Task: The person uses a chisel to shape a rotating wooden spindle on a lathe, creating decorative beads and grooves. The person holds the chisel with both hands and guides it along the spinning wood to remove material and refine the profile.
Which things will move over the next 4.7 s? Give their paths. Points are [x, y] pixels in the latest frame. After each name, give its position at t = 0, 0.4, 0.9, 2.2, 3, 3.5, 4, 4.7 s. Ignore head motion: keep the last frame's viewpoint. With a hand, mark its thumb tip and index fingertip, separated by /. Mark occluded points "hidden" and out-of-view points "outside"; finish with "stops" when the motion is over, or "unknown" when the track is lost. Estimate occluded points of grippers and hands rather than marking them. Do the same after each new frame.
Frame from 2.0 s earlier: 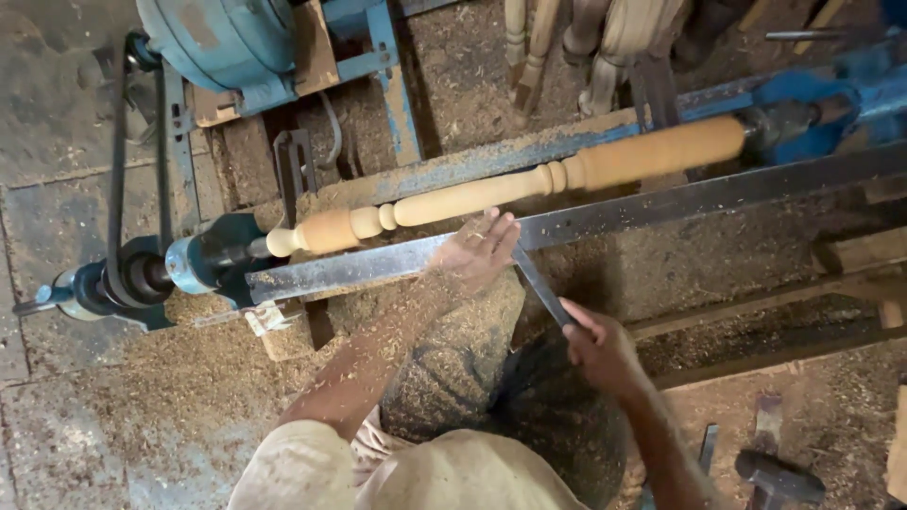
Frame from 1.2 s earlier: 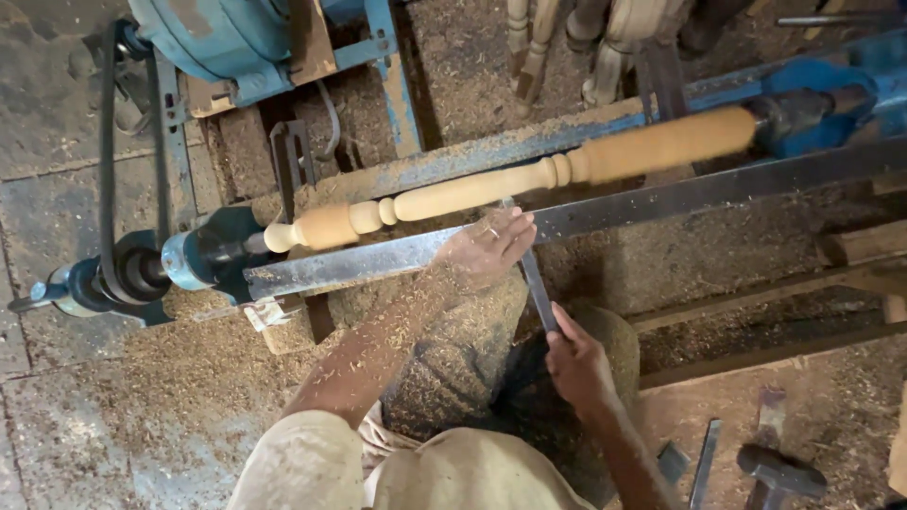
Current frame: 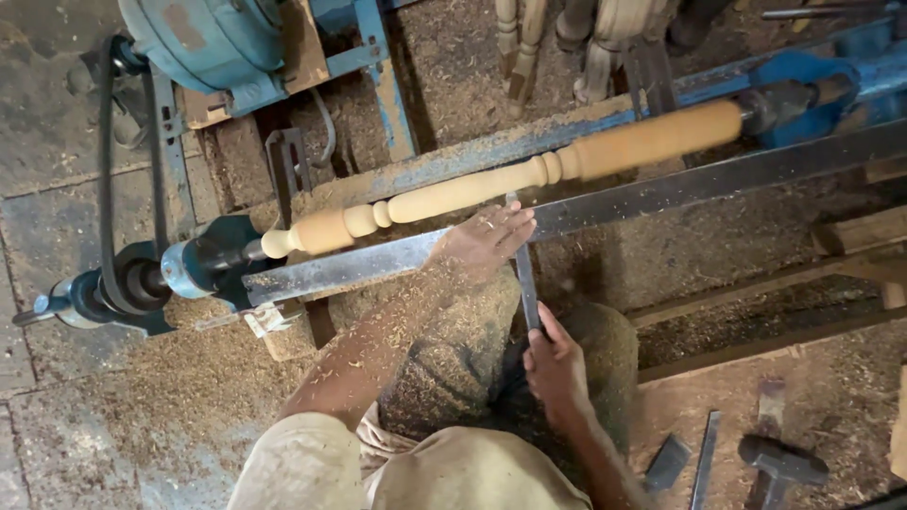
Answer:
long flat steel chisel: [527, 286] [535, 281] [557, 277] [552, 282] [514, 292] [515, 289] [520, 289] [502, 294]
left hand: [507, 248]/[530, 221] [512, 247]/[534, 216] [515, 246]/[525, 220] [512, 240]/[523, 216] [490, 255]/[509, 228] [484, 257]/[498, 230] [483, 255]/[496, 229] [484, 258]/[510, 226]
right hand: [532, 335]/[533, 305] [537, 326]/[539, 298] [583, 318]/[579, 287] [574, 318]/[569, 289] [521, 330]/[520, 302] [528, 333]/[528, 304] [541, 328]/[536, 301] [498, 334]/[504, 304]

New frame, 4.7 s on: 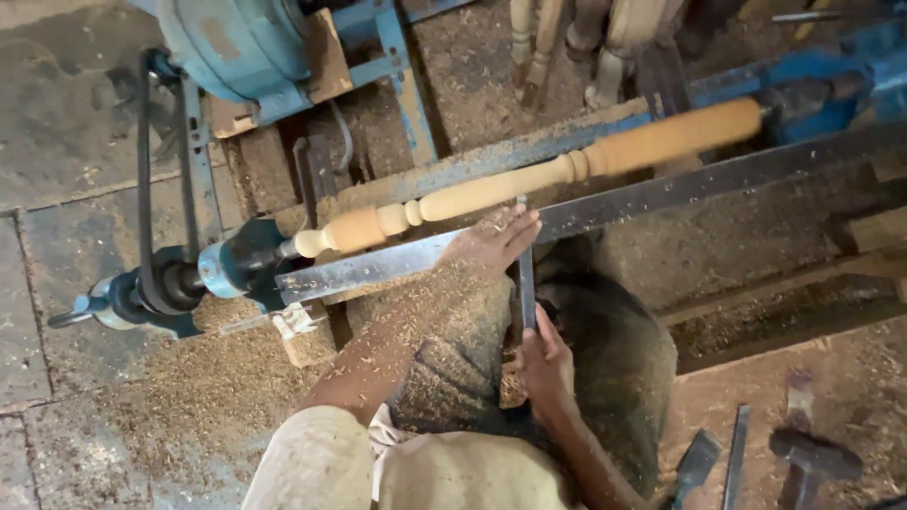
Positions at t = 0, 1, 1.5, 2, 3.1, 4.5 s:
left hand: [510, 254]/[536, 222] [489, 251]/[519, 222] [490, 251]/[511, 221] [494, 255]/[510, 223] [484, 249]/[499, 228] [484, 256]/[500, 227]
right hand: [523, 331]/[528, 301] [535, 337]/[533, 310] [524, 333]/[526, 306] [560, 322]/[554, 294] [547, 332]/[542, 304] [537, 334]/[534, 307]

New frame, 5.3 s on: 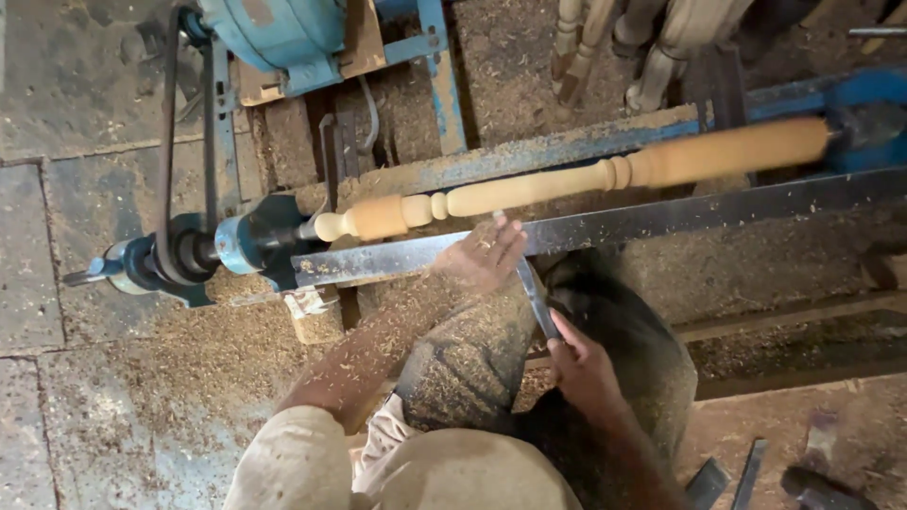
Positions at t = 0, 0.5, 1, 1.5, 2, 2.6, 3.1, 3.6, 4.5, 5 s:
long flat steel chisel: [536, 300] [551, 295] [534, 299] [553, 293] [555, 293] [534, 294] [558, 287] [546, 286] [563, 289] [566, 293]
left hand: [520, 273]/[519, 233] [517, 259]/[534, 233] [523, 252]/[540, 231] [522, 250]/[528, 231] [519, 251]/[541, 223] [523, 250]/[554, 223] [524, 235]/[545, 222] [522, 248]/[554, 220] [525, 240]/[534, 222] [539, 259]/[558, 228]
right hand: [550, 345]/[547, 314] [564, 339]/[561, 311] [532, 345]/[540, 313] [573, 337]/[569, 303] [567, 337]/[565, 309] [528, 332]/[538, 302] [575, 331]/[574, 300] [545, 333]/[551, 304] [590, 329]/[581, 298] [574, 339]/[573, 311]

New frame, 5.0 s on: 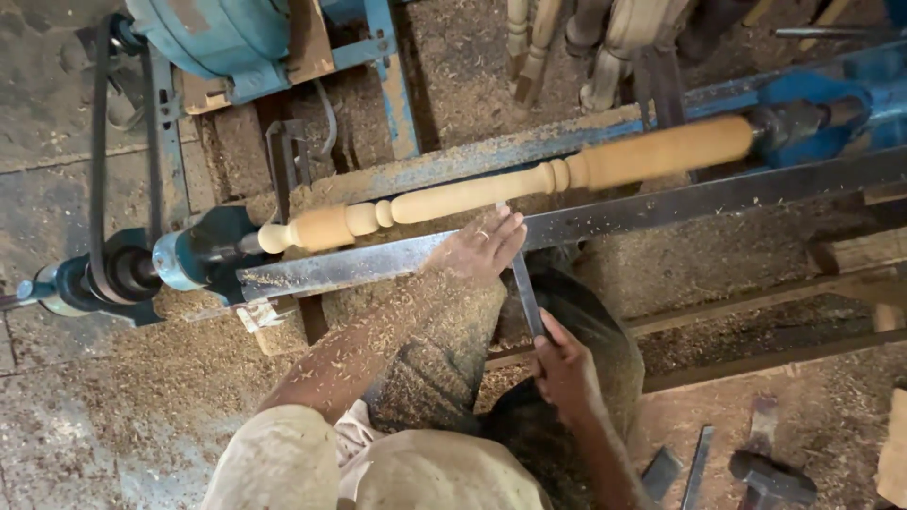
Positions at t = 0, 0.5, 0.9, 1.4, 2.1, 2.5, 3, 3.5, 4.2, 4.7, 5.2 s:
long flat steel chisel: [527, 296] [511, 295] [503, 300] [506, 297] [526, 294] [527, 290] [539, 292] [531, 287] [583, 446] hidden hidden
narrow steel chisel with angled tip: [696, 469] [696, 469] [696, 469] [696, 469] [696, 469] [696, 469] [696, 469] [696, 469] [696, 469] [790, 492] [665, 316]
left hand: [499, 264]/[516, 233] [499, 258]/[519, 233] [476, 266]/[489, 239] [477, 259]/[489, 236] [496, 267]/[519, 234] [508, 257]/[540, 222] [510, 249]/[522, 228] [516, 250]/[542, 219] [678, 426]/[682, 412] [634, 295]/[646, 278] [624, 234]/[646, 216]
right hand: [537, 341]/[536, 313] [511, 341]/[513, 310] [515, 345]/[514, 315] [522, 340]/[519, 311] [537, 341]/[536, 313] [524, 336]/[529, 306] [558, 334]/[552, 305] [528, 332]/[530, 303] [558, 508]/[582, 494] [713, 470]/[723, 465] [699, 362]/[694, 350]

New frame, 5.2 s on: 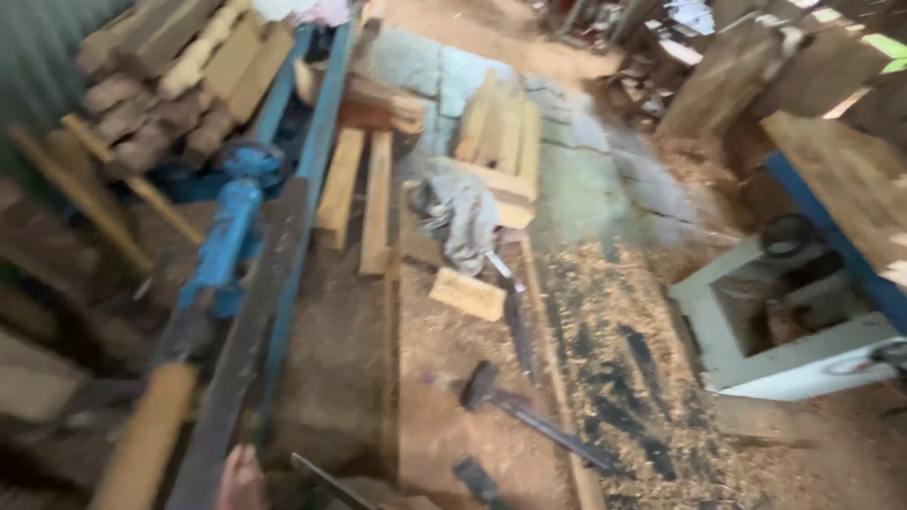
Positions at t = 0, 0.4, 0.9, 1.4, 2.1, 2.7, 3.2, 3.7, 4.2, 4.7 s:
narrow steel chisel with angled tip: [337, 487] outside outside outside outside outside outside outside outside outside
left hand: [253, 491]/[247, 462] outside outside outside outside outside outside outside outside outside
right hand: [428, 431]/[421, 429] outside outside outside outside outside outside outside outside outside

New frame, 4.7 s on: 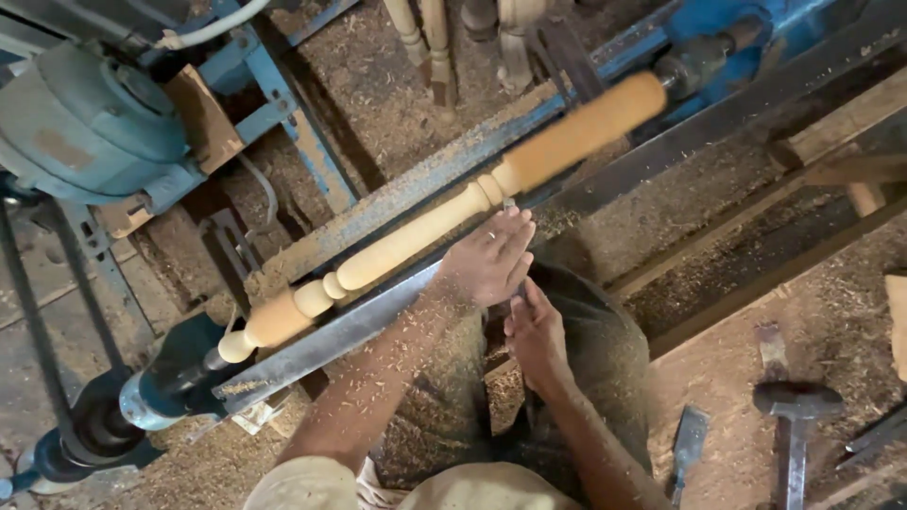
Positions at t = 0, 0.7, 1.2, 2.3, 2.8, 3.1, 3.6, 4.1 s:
narrow steel chisel with angled tip: [522, 289] [522, 289] [555, 275] [517, 301] [536, 290] [555, 276] [578, 265] [578, 242]
left hand: [525, 260]/[523, 236] [515, 260]/[513, 232] [527, 267]/[531, 229] [517, 262]/[513, 232] [521, 268]/[517, 230] [525, 270]/[523, 227] [528, 272]/[540, 228] [531, 272]/[538, 224]
right hand: [514, 300]/[513, 273] [521, 299]/[511, 294] [561, 293]/[548, 289] [509, 306]/[502, 305] [537, 303]/[526, 296] [563, 293]/[554, 293] [583, 274]/[570, 281] [587, 253]/[583, 241]

